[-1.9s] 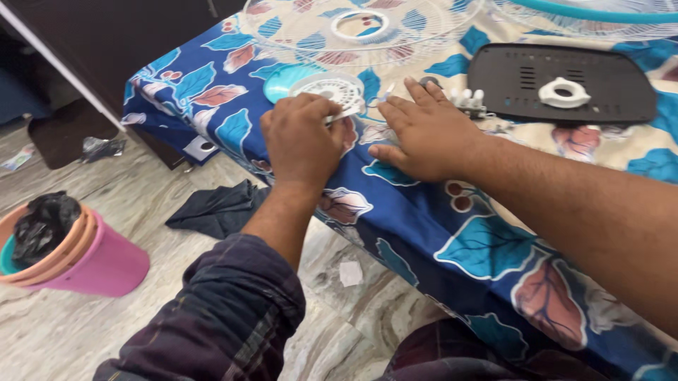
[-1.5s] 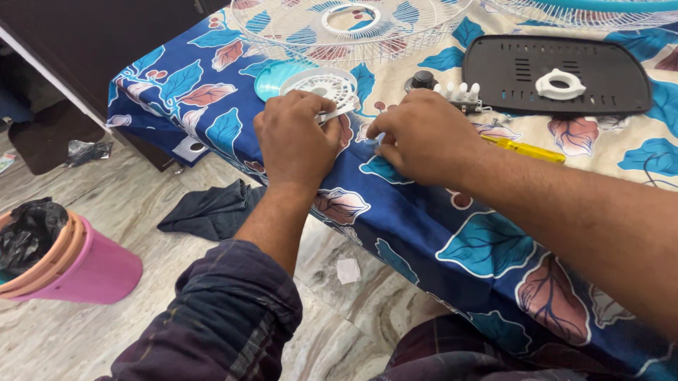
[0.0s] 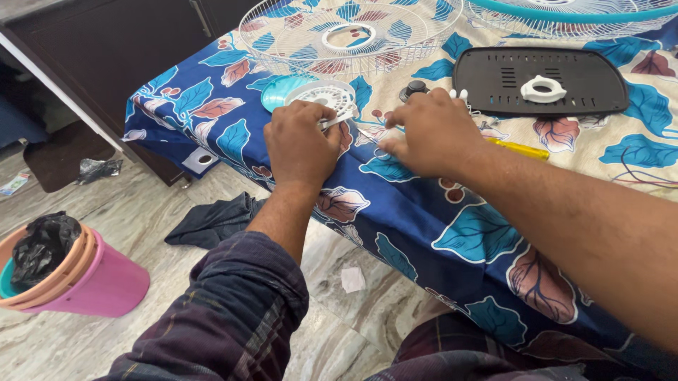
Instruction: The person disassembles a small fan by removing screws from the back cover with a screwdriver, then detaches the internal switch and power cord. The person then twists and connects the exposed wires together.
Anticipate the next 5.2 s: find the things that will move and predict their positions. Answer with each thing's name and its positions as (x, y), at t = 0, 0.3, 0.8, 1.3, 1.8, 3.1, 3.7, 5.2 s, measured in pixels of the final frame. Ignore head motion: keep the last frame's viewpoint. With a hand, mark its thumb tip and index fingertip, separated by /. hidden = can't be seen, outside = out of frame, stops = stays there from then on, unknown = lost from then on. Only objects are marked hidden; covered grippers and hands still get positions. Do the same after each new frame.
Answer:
small blue-handled scissors: (375, 133) (378, 134) (446, 136) outside outside outside outside outside
left hand: (334, 125)/(331, 116) (335, 125)/(330, 116) (341, 126)/(327, 116) (442, 116)/(427, 110) (649, 193)/(618, 160) outside outside outside
right hand: (382, 149)/(389, 124) (375, 163)/(399, 138) (450, 153)/(473, 141) outside outside outside outside outside

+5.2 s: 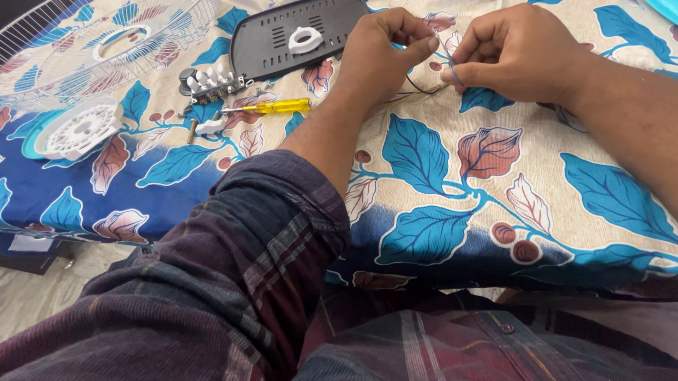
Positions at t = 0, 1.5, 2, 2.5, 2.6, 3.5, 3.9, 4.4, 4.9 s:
small blue-handled scissors: (449, 58) (452, 53) (450, 46) (449, 43) (449, 43) (457, 32) (493, 30) hidden hidden
white power cord with exposed wires: (441, 88) (445, 87) (443, 87) (445, 84) (445, 83) (453, 77) (462, 70) stops
left hand: (434, 44)/(428, 40) (438, 36)/(435, 38) (436, 33)/(435, 35) (433, 30)/(432, 36) (434, 32)/(431, 37) (432, 31)/(435, 29) (443, 24)/(439, 21) (440, 43)/(443, 24) (448, 52)/(450, 23)
right hand: (453, 80)/(457, 72) (456, 78)/(457, 60) (451, 78)/(461, 49) (455, 74)/(459, 44) (456, 75)/(457, 47) (461, 57)/(466, 40) (505, 54)/(506, 27) (487, 42)/(486, 0) (471, 40)/(472, 36)

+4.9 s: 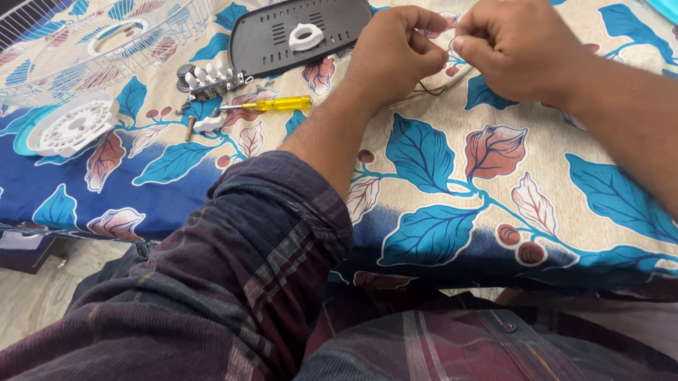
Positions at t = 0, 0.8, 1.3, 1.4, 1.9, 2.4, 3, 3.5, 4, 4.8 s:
left hand: (440, 56)/(442, 28) (443, 61)/(442, 29) (440, 58)/(437, 29) (438, 55)/(434, 28) (447, 58)/(442, 23) (448, 58)/(444, 28) (453, 62)/(448, 26) (450, 61)/(446, 28) (456, 61)/(448, 22) (454, 53)/(443, 15)
right hand: (463, 45)/(463, 41) (455, 55)/(460, 47) (478, 4)/(480, 42) (492, 11)/(482, 21) (456, 30)/(478, 54) (472, 46)/(470, 32) (458, 47)/(465, 48) (484, 17)/(469, 31) (462, 40)/(475, 64) (462, 29)/(469, 57)

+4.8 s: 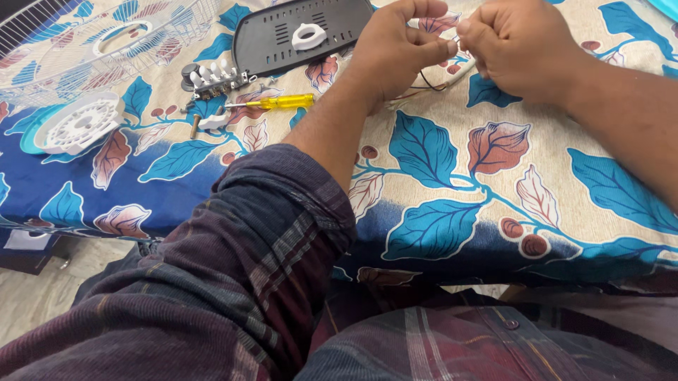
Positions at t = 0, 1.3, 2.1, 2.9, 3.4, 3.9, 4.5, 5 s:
small blue-handled scissors: hidden hidden hidden hidden (516, 54) (513, 55) (463, 35) (472, 26)
left hand: (453, 50)/(442, 13) (456, 57)/(446, 15) (453, 49)/(444, 6) (451, 46)/(444, 5) (444, 50)/(436, 15) (444, 50)/(436, 14) (458, 40)/(456, 8) (464, 25)/(470, 33)
right hand: (461, 26)/(469, 55) (471, 15)/(490, 56) (467, 12)/(478, 54) (509, 5)/(505, 41) (521, 57)/(527, 41) (516, 61)/(516, 38) (475, 42)/(466, 35) (474, 26)/(464, 35)

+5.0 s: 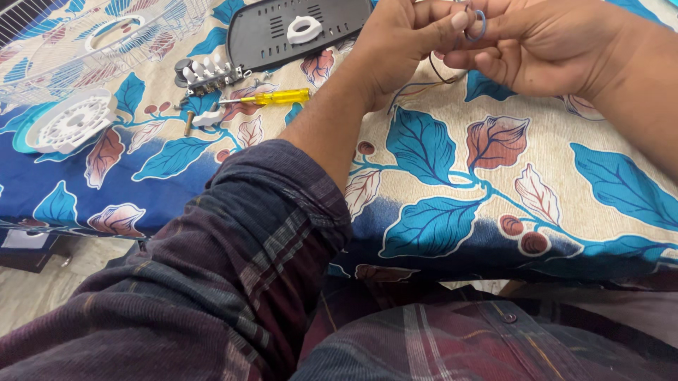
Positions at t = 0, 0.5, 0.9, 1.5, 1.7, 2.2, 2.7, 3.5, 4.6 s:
small blue-handled scissors: (471, 19) (477, 20) (466, 25) (470, 23) (470, 24) (466, 26) (468, 29) hidden (540, 52)
white power cord with exposed wires: (456, 77) (459, 74) (457, 76) (458, 73) (457, 73) (457, 71) stops
left hand: (463, 18)/(469, 27) (442, 19)/(442, 4) (443, 20)/(445, 7) (443, 22)/(444, 10) (442, 22)/(446, 10) (441, 23)/(445, 9) (441, 23)/(445, 10) (419, 19)/(408, 9) (385, 103)/(398, 89)
right hand: (473, 19)/(463, 28) (484, 19)/(466, 35) (478, 25)/(459, 53) (478, 23)/(461, 41) (477, 29)/(460, 41) (478, 38)/(464, 47) (476, 48)/(463, 50) (548, 30)/(552, 15) (546, 31)/(554, 26)

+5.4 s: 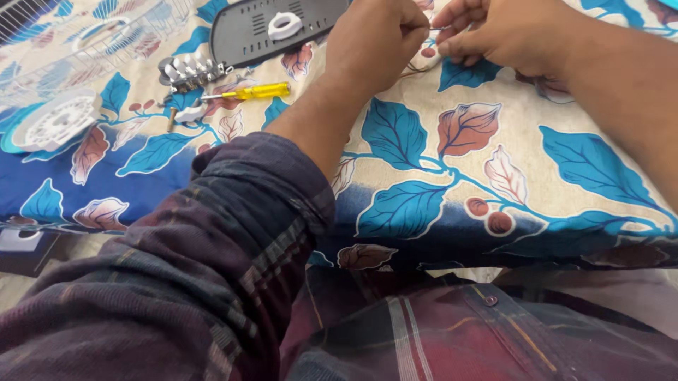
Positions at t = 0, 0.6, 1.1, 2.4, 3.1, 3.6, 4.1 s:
small blue-handled scissors: (511, 40) (511, 40) (511, 40) (511, 43) (502, 41) (483, 44) hidden
white power cord with exposed wires: (433, 62) (447, 68) stops
left hand: (423, 32)/(419, 33) (418, 57)/(415, 54) (408, 53)/(406, 53) (409, 58)/(405, 53) (409, 62)/(404, 57) (410, 65)/(404, 59) (413, 60)/(405, 57)
right hand: (447, 45)/(441, 32) (457, 35)/(457, 44) (526, 19)/(533, 21) (513, 47)/(517, 40) (510, 47)/(511, 46) (487, 54)/(492, 47) (480, 39)/(489, 28)

